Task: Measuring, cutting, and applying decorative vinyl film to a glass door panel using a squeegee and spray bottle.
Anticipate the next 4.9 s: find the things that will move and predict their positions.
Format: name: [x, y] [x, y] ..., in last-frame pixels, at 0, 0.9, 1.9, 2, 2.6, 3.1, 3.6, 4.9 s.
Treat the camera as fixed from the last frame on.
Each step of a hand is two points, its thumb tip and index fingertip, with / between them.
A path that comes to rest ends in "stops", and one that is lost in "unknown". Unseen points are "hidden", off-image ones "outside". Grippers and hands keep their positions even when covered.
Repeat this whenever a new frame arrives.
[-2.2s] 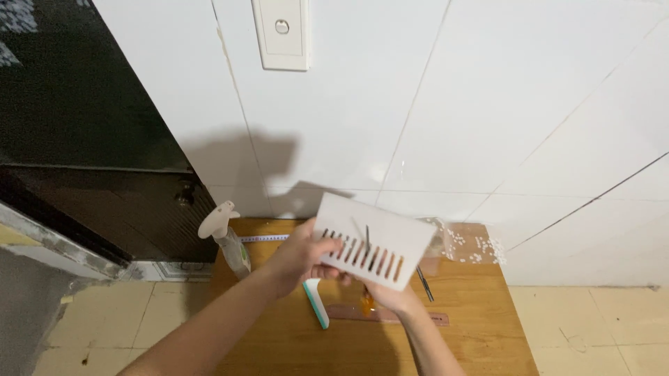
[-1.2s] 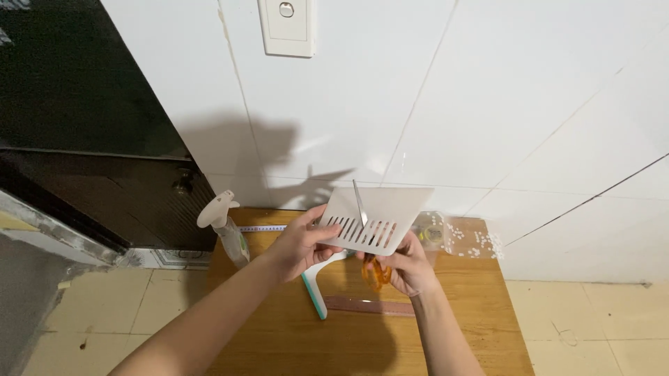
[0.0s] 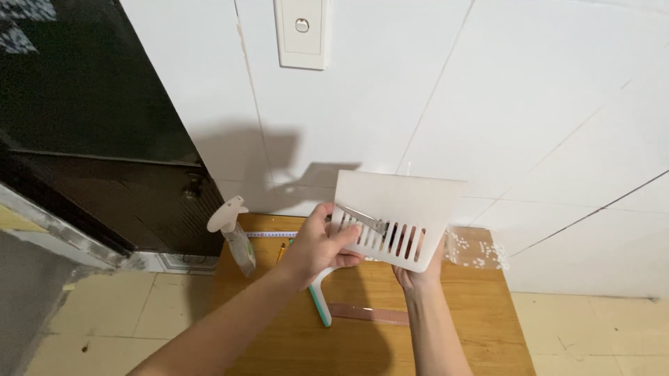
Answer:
white slotted plastic scraper: [393, 217] [380, 203] [402, 208] [403, 207] [424, 206] [389, 204] [364, 191] [347, 174]
orange-handled scissors: [380, 227] [376, 221] [399, 229] [401, 230] [414, 225] [391, 218] [370, 207] [360, 194]
left hand: [357, 228]/[344, 211] [347, 216]/[329, 193] [376, 213]/[354, 193] [377, 216]/[356, 196] [390, 225]/[374, 196] [353, 202]/[355, 197] [323, 192]/[330, 192] [288, 172]/[299, 157]
right hand: [412, 212]/[398, 205] [395, 217]/[401, 199] [418, 231]/[416, 229] [420, 231]/[418, 230] [442, 231]/[433, 220] [455, 193]/[408, 196] [418, 208]/[389, 211] [408, 202]/[385, 195]

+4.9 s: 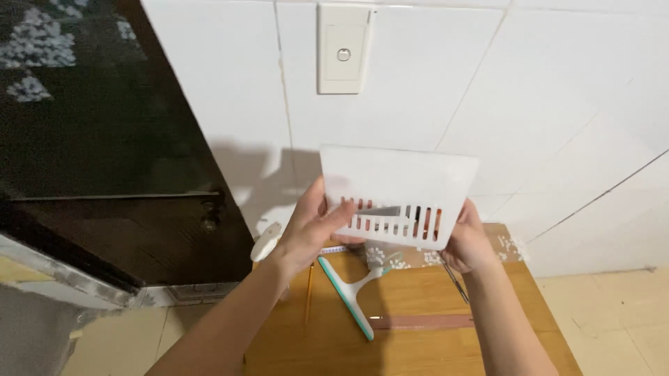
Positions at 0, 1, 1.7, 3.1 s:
white slotted plastic scraper: [395, 196] [348, 183] [336, 187] [338, 347]
orange-handled scissors: [402, 212] [424, 197] [420, 214] [413, 320]
left hand: [351, 203]/[348, 185] [316, 212]/[286, 172] [333, 210]/[309, 180] [331, 325]/[327, 307]
right hand: [453, 216]/[427, 211] [429, 204]/[433, 180] [422, 220]/[437, 197] [433, 345]/[429, 326]

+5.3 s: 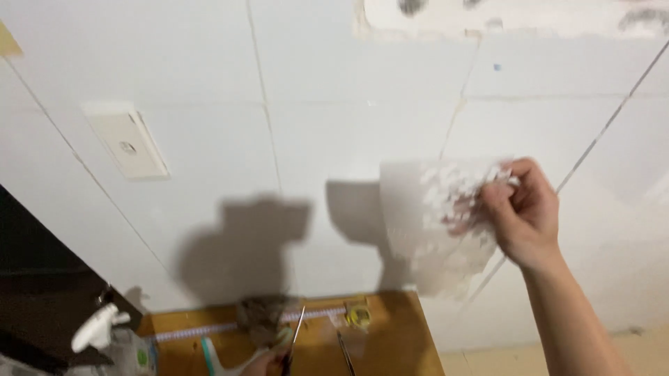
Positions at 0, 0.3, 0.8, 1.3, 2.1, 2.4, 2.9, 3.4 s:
orange-handled scissors: hidden [291, 250] [232, 193] [193, 213] [233, 219] [224, 225] [201, 233] [205, 227]
frosted floral vinyl film: [444, 219] [374, 238] [317, 230] [357, 218] [343, 237] [327, 246] [299, 257] [283, 276]
right hand: [487, 185]/[498, 177] [415, 195]/[415, 189] [342, 254]/[341, 258] [388, 212]/[387, 215] [368, 228]/[367, 228] [347, 233]/[349, 235] [324, 240]/[327, 200] [289, 274]/[287, 264]

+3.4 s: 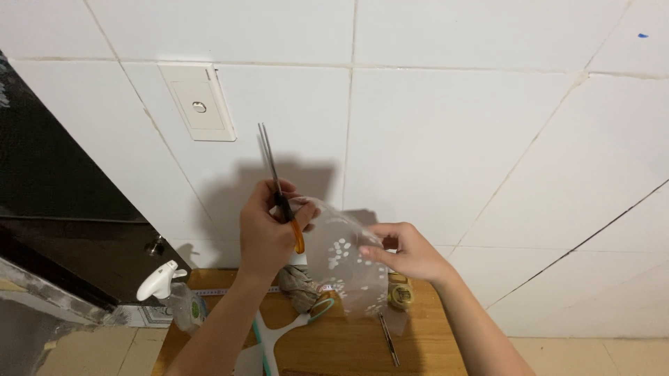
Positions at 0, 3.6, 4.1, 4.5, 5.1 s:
orange-handled scissors: [281, 200] [223, 252] [146, 212] [146, 244] [136, 213]
frosted floral vinyl film: [345, 254] [311, 291] [244, 258] [239, 274] [292, 219]
left hand: [312, 205]/[292, 192] [261, 249]/[238, 243] [190, 211]/[165, 202] [176, 240]/[164, 227] [165, 212]/[152, 206]
right hand: [357, 254]/[353, 244] [552, 33]/[606, 17] [297, 243]/[303, 279] [269, 237]/[280, 251] [324, 214]/[363, 222]

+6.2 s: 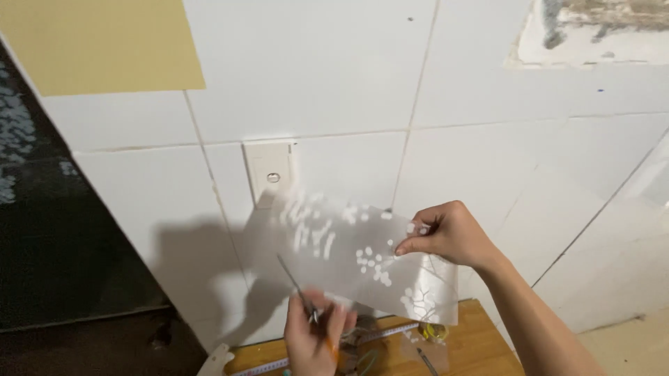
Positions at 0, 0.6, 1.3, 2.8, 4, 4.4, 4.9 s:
orange-handled scissors: [311, 311] [374, 372] [307, 320] [302, 296] outside [339, 372] [278, 241]
frosted floral vinyl film: [366, 256] [384, 264] [345, 268] [380, 308] [346, 322] [305, 314] [335, 298]
left hand: [342, 310]/[326, 305] [373, 354]/outside [344, 316]/[320, 301] [344, 299]/[321, 268] [320, 355]/[318, 360] [333, 350]/[337, 355] [281, 215]/[292, 209]
right hand: [395, 253]/[430, 244] [405, 248]/[447, 247] [404, 268]/[399, 270] [403, 312]/[394, 230] [486, 310]/[430, 263] [374, 321]/[367, 308] outside/[336, 355]

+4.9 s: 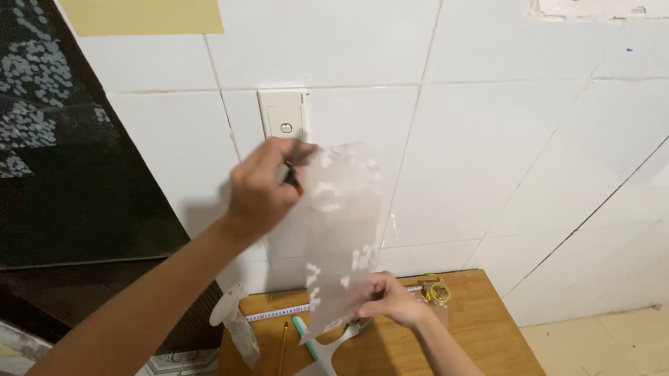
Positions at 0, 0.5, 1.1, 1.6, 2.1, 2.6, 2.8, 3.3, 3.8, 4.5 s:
orange-handled scissors: [292, 175] [320, 216] [325, 205] [302, 211] [308, 235] [297, 191] [300, 173] [326, 210] [299, 187] [308, 207]
frosted floral vinyl film: [343, 238] [387, 263] [384, 230] [373, 230] [407, 203] [390, 206] [366, 218] [362, 231] [351, 210] [371, 175]
left hand: [295, 153]/[305, 147] [344, 243]/[333, 211] [356, 223]/[348, 197] [320, 235]/[331, 199] [328, 241]/[329, 227] [325, 202]/[318, 179] [344, 177]/[322, 152] [356, 225]/[346, 190] [325, 188]/[308, 159] [338, 207]/[321, 177]
right hand: [354, 315]/[342, 294] [402, 211]/[394, 204] [466, 239]/[437, 223] [463, 199]/[442, 165] [469, 159]/[473, 129] [410, 207]/[386, 180] [379, 238]/[346, 225] [411, 177]/[404, 134] [356, 235]/[352, 209] [399, 156]/[400, 148]

